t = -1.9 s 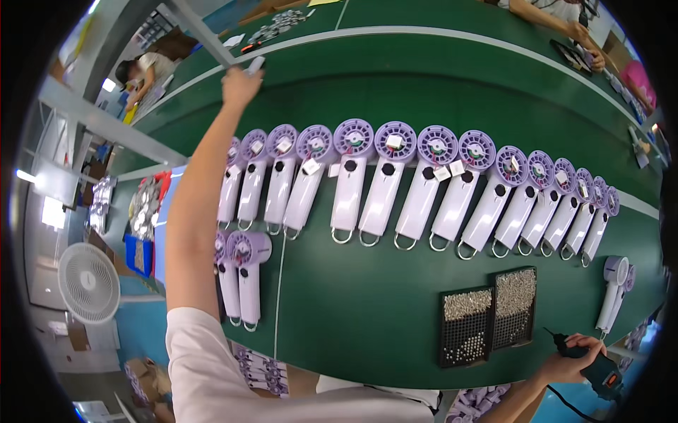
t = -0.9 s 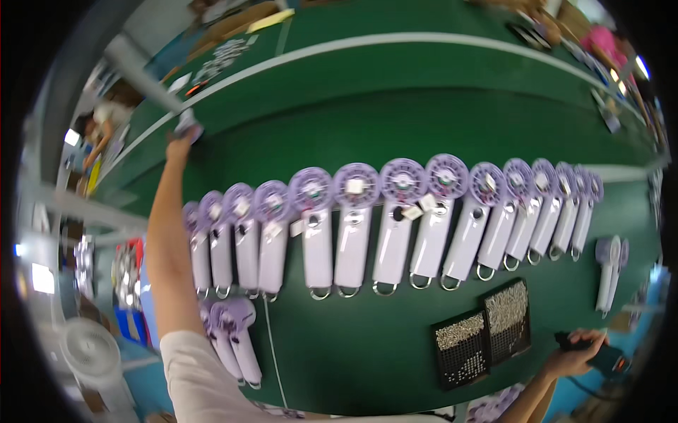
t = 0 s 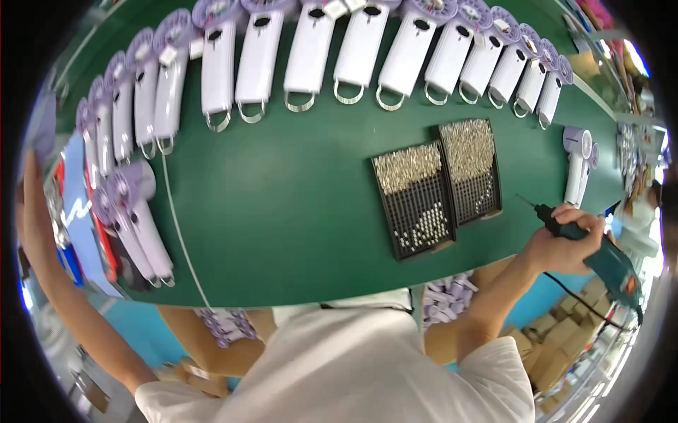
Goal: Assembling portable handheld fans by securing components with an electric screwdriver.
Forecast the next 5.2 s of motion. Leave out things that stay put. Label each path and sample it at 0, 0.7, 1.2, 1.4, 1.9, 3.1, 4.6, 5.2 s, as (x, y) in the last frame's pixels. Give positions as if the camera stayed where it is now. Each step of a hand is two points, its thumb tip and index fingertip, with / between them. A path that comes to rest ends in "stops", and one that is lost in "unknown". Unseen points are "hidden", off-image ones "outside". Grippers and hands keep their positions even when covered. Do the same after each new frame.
teal electric screwdriver: (599, 254) (559, 239) (549, 275) (488, 314) (439, 307) (495, 290) (351, 379) (331, 381)
lilac handheld fan: hidden (310, 258) (315, 269) (318, 269) (319, 272) (280, 261) (317, 257) (314, 258)
right hand: (598, 216)/(596, 215) (548, 204)/(567, 183) (563, 247)/(584, 221) (532, 326)/(529, 292) (451, 290)/(442, 263) (491, 266)/(501, 236) outside/(315, 394) (340, 374)/(317, 357)

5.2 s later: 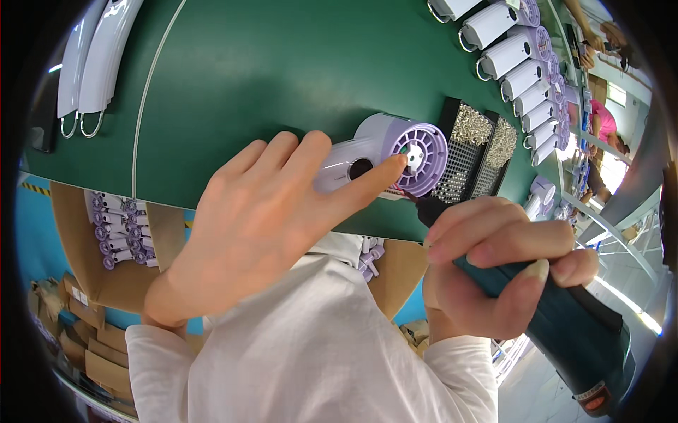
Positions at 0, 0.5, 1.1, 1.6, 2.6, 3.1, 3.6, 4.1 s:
teal electric screwdriver: (540, 301) (553, 280) (545, 260) (549, 292) (559, 263) (562, 290) (550, 251) (557, 281)
lilac handheld fan: (369, 161) (371, 167) (375, 167) (379, 187) (380, 192) (376, 174) (359, 166) (367, 171)
left hand: (312, 196)/(380, 164) (312, 197)/(370, 166) (323, 198)/(383, 164) (317, 212)/(387, 190) (333, 230)/(390, 195) (316, 205)/(383, 174) (311, 198)/(368, 160) (310, 202)/(367, 169)
right hand: (539, 293)/(573, 253) (573, 279)/(590, 252) (560, 253)/(563, 232) (592, 342)/(590, 298) (584, 264)/(592, 217) (601, 315)/(600, 281) (562, 236)/(568, 218) (588, 292)/(582, 266)

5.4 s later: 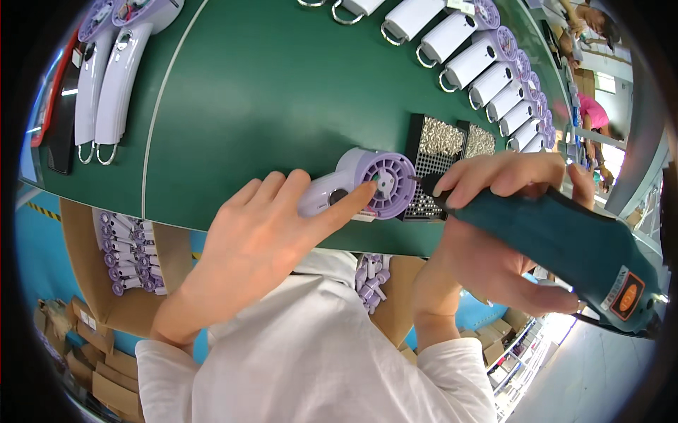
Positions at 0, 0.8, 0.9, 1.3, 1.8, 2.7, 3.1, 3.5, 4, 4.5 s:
teal electric screwdriver: (551, 238) (547, 249) (553, 260) (550, 286) (553, 263) (543, 237) (544, 237) (543, 239) (545, 243) (545, 282)
lilac handheld fan: (347, 187) (348, 190) (346, 192) (355, 185) (338, 209) (342, 192) (337, 193) (337, 194) (324, 196) (337, 197)
left hand: (293, 218)/(358, 183) (292, 222)/(356, 187) (291, 224)/(355, 189) (361, 243)/(395, 203) (433, 192)/(452, 180) (349, 226)/(304, 162) (343, 229)/(297, 163) (344, 230)/(298, 164) (322, 237)/(304, 168) (295, 224)/(351, 191)
right hand: (563, 332)/(586, 163) (573, 350)/(588, 199) (575, 361)/(601, 216) (581, 362)/(603, 265) (580, 307)/(587, 245) (569, 245)/(562, 218) (569, 245)/(560, 218) (568, 246)/(559, 219) (571, 253)/(564, 223) (577, 355)/(592, 282)

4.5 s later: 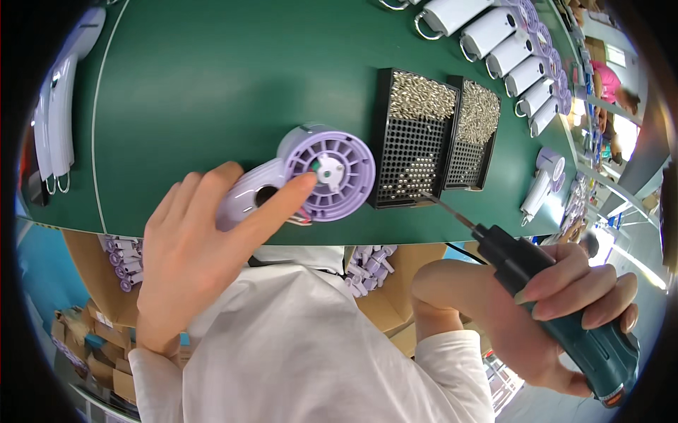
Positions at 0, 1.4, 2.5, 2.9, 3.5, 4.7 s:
teal electric screwdriver: (556, 307) (559, 291) (558, 342) (517, 363) (542, 242) (512, 376)
lilac handheld fan: (284, 185) (302, 184) (289, 172) (203, 93) (101, 98) (89, 85)
left hand: (242, 220)/(296, 178) (248, 224)/(277, 168) (264, 216)/(244, 173) (188, 153)/(144, 128) (107, 143)/(93, 122) (531, 193)/(537, 186)
right hand: (573, 406)/(615, 327) (579, 363)/(577, 227) (498, 339)/(531, 254) (517, 400)/(567, 349) (564, 250)/(564, 228) (520, 416)/(526, 421)

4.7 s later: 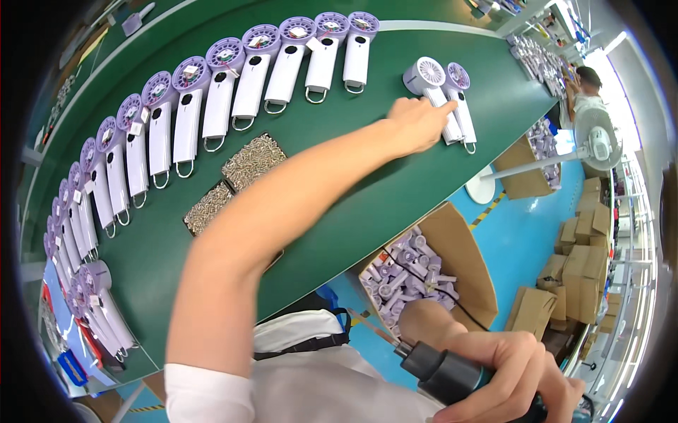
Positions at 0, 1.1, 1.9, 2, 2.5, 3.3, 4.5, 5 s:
teal electric screwdriver: (482, 389) (354, 269) (243, 220) (240, 223) (238, 225) (209, 316) (189, 304) (180, 288)
lilac handheld fan: (436, 97) (152, 225) (150, 272) (151, 271) (157, 287) (165, 279) (163, 284) (166, 284)
left hand: (445, 124)/(449, 109) (132, 217)/(149, 173) (169, 278)/(169, 256) (169, 277)/(169, 254) (193, 291)/(181, 268) (190, 282)/(183, 259) (192, 290)/(186, 267) (197, 297)/(192, 274)
right hand: outside (418, 307)/(344, 176) (227, 190)/(214, 164) (225, 195)/(212, 168) (221, 194)/(214, 185) (172, 354)/(153, 297) (153, 329)/(140, 289) (140, 277)/(135, 256)

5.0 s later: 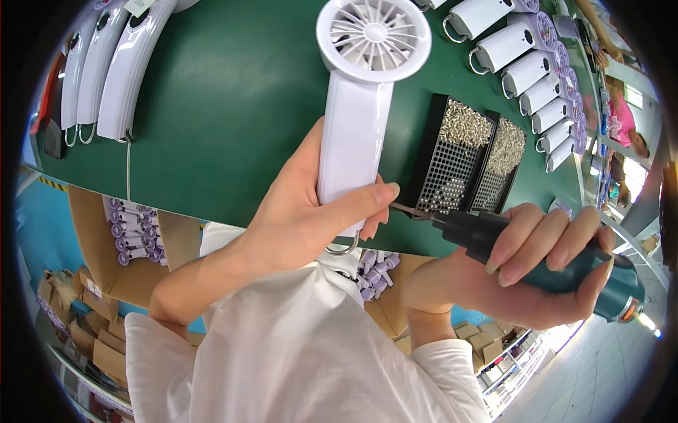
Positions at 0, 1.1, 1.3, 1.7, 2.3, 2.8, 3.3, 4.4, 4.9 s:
teal electric screwdriver: (551, 264) (496, 314) (490, 312) (496, 319) (559, 264) (562, 261) (560, 260) (533, 325) (504, 338)
lilac handheld fan: (356, 122) (338, 111) (332, 113) (334, 109) (310, 168) (330, 173) (337, 175) (356, 179) (358, 178)
left hand: (388, 188)/(377, 139) (375, 165)/(366, 131) (369, 161)/(362, 125) (376, 164)/(363, 128) (276, 193)/(261, 127) (274, 202)/(316, 126) (286, 211)/(339, 168) (285, 208)/(359, 178) (315, 210)/(369, 179)
right hand: (606, 283)/(604, 240) (533, 377)/(562, 313) (525, 379)/(551, 318) (497, 381)/(535, 329) (584, 268)/(594, 239) (583, 257)/(588, 231) (586, 255)/(587, 230) (577, 390)/(598, 307) (526, 382)/(571, 316)

